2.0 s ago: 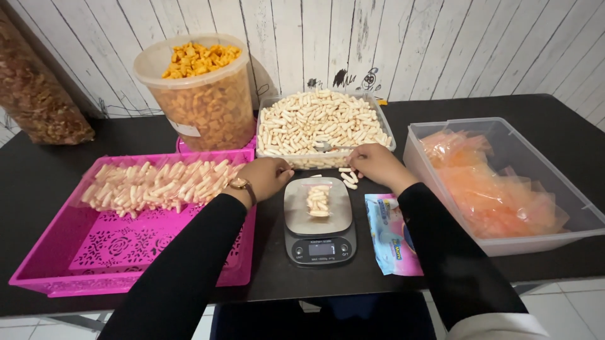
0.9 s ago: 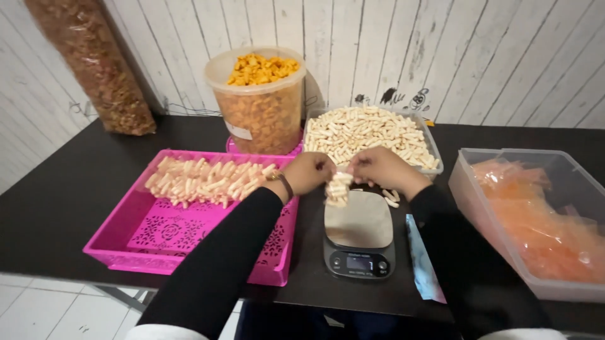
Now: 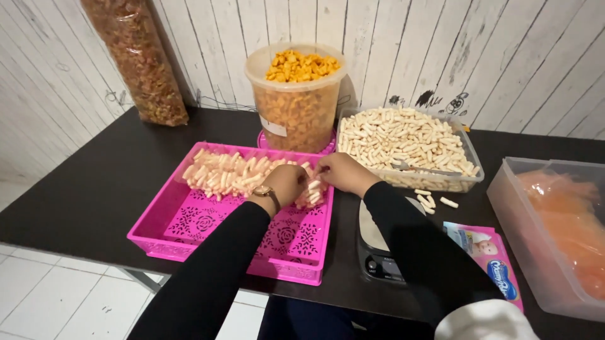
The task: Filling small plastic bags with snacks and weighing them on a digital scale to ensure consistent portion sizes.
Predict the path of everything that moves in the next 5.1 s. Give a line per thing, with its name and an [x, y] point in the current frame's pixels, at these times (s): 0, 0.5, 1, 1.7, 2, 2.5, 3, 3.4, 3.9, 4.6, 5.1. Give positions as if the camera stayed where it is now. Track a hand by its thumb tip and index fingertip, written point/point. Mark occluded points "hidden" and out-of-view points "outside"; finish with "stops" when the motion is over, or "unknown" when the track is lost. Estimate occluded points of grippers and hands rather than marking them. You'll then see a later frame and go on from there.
small clear zip bag: hidden hidden hidden hidden hidden hidden hidden [552, 188] [543, 149] [417, 153] [399, 145]
left hand: [301, 184]/[304, 180] [310, 184]/[310, 183] [340, 160]/[331, 160] [553, 215]/[548, 210] [558, 231]/[534, 203] [543, 221]/[546, 212] [563, 211]/[564, 208] [553, 190]/[550, 187] [547, 144]/[540, 141] [412, 151]/[410, 147] [393, 130]/[375, 127]
right hand: [320, 178]/[316, 174] [321, 187]/[318, 177] [373, 157]/[375, 146] [571, 201]/[561, 200] [568, 242]/[562, 229] [560, 234]/[553, 225] [597, 203]/[589, 190] [566, 235]/[563, 230] outside/[604, 188] [429, 146]/[425, 140] [411, 152]/[411, 139]

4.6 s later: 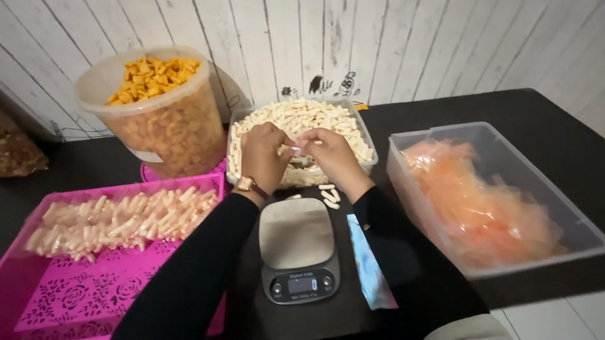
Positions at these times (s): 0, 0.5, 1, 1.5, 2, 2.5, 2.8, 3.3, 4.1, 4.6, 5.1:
small clear zip bag: [297, 154] [284, 146] [282, 143] [287, 158] [280, 155] [275, 149] [269, 145] [271, 146] [271, 147] [270, 144] [287, 149]
metal spoon: hidden hidden hidden hidden [317, 163] [306, 144] [296, 153] [306, 147] [316, 156] [323, 142] [320, 132]
left hand: [294, 151]/[289, 148] [272, 132]/[261, 130] [263, 139]/[252, 114] [290, 173]/[292, 140] [287, 166]/[282, 138] [285, 161]/[271, 133] [285, 153]/[264, 129] [285, 156]/[265, 131] [285, 157]/[266, 132] [283, 154]/[265, 131] [297, 159]/[279, 140]
right hand: [303, 145]/[300, 138] [296, 151]/[293, 137] [297, 157]/[296, 134] [291, 165]/[287, 146] [340, 163]/[340, 160] [315, 131]/[315, 129] [318, 131]/[309, 137] [323, 131]/[317, 136] [334, 135]/[326, 143] [357, 124]/[349, 130] [356, 115]/[346, 122]

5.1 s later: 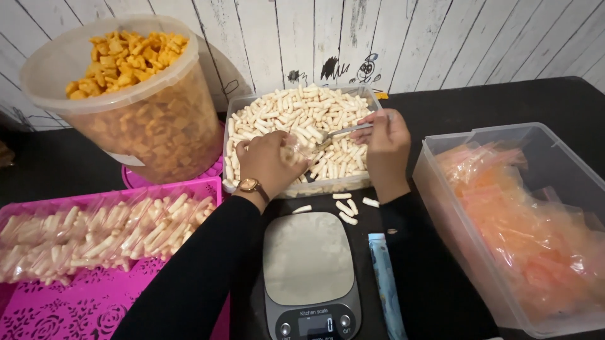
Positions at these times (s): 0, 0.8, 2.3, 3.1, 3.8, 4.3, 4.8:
small clear zip bag: [296, 151] [291, 151] [297, 155] [297, 157] [294, 156] [276, 136] [272, 133]
metal spoon: [338, 132] [316, 134] [328, 134] [313, 140] [348, 115] [334, 146] [328, 146]
left hand: [309, 164]/[287, 139] [308, 163]/[289, 139] [314, 167]/[304, 143] [315, 175]/[299, 141] [306, 167]/[292, 145] [290, 138]/[271, 120] [288, 138]/[265, 114]
right hand: [387, 113]/[372, 121] [342, 118]/[330, 125] [369, 104]/[358, 114] [342, 116]/[335, 124] [393, 102]/[377, 106] [355, 125]/[343, 136] [371, 128]/[360, 135]

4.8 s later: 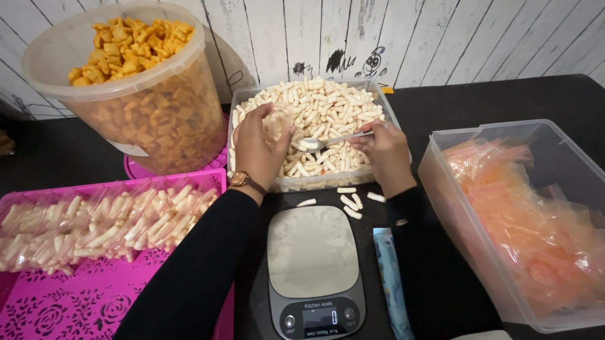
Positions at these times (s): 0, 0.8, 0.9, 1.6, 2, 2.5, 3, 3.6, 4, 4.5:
small clear zip bag: [278, 127] [291, 138] [293, 136] [299, 146] [296, 144] [299, 144] [297, 146] [301, 144] [303, 151] [298, 147]
metal spoon: [333, 141] [316, 120] [323, 112] [314, 138] [323, 126] [313, 131] [314, 140] [321, 123] [328, 132] [328, 126]
left hand: [294, 131]/[271, 107] [309, 146]/[288, 120] [309, 148]/[288, 119] [315, 158]/[305, 137] [312, 154]/[293, 132] [316, 159]/[297, 125] [316, 158]/[304, 135] [321, 157]/[301, 131] [309, 166]/[299, 135] [308, 157]/[299, 128]
right hand: [377, 123]/[366, 130] [344, 112]/[332, 121] [354, 108]/[341, 114] [321, 132]/[321, 138] [354, 112]/[346, 127] [325, 125]/[321, 141] [324, 128]/[321, 146] [346, 115]/[338, 132] [351, 112]/[341, 124] [383, 95]/[363, 115]

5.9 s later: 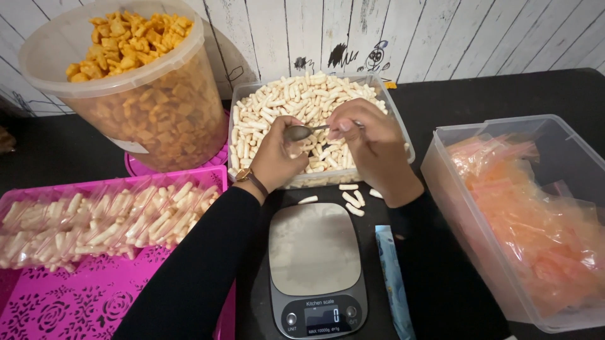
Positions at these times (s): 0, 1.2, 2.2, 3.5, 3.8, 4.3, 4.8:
small clear zip bag: [296, 144] [287, 132] [286, 129] [305, 146] [303, 149] [296, 140] [282, 130]
metal spoon: [316, 128] [333, 146] [342, 143] [357, 126] [330, 130] [316, 126] [353, 120]
left hand: [307, 156]/[302, 126] [302, 139]/[283, 119] [300, 137]/[282, 111] [313, 163]/[306, 129] [318, 161]/[308, 130] [309, 151]/[301, 124] [290, 143]/[278, 114]
right hand: [343, 116]/[332, 130] [352, 116]/[345, 132] [368, 121]/[357, 132] [423, 94]/[404, 108] [361, 103]/[355, 112] [342, 118]/[333, 118] [385, 101]/[373, 107]

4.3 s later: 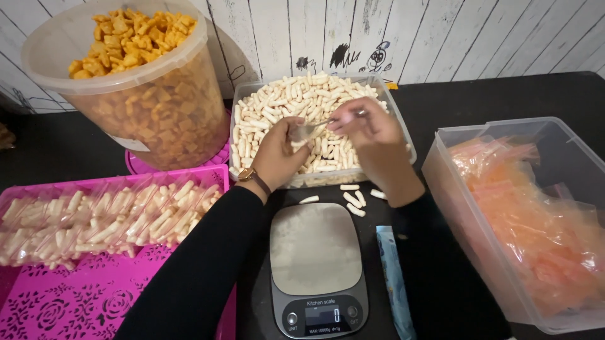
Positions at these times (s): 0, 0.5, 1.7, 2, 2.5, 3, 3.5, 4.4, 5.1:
small clear zip bag: [299, 139] [285, 129] [301, 137] [297, 134] [294, 134] [298, 142] [298, 146] [287, 137] [295, 137]
metal spoon: [320, 125] [356, 119] [352, 112] [331, 115] [339, 108] [325, 128] [317, 133] [347, 123] [341, 140]
left hand: [311, 149]/[304, 123] [292, 142]/[281, 112] [314, 153]/[296, 120] [310, 144]/[289, 120] [307, 142]/[284, 116] [313, 155]/[299, 124] [309, 157]/[302, 128] [300, 146]/[288, 118] [303, 155]/[290, 119]
right hand: [345, 117]/[336, 116] [388, 101]/[376, 107] [412, 100]/[403, 104] [367, 106]/[358, 111] [382, 101]/[365, 106] [350, 114]/[341, 120] [330, 124]/[325, 135] [380, 98]/[369, 110] [382, 121]/[376, 124]

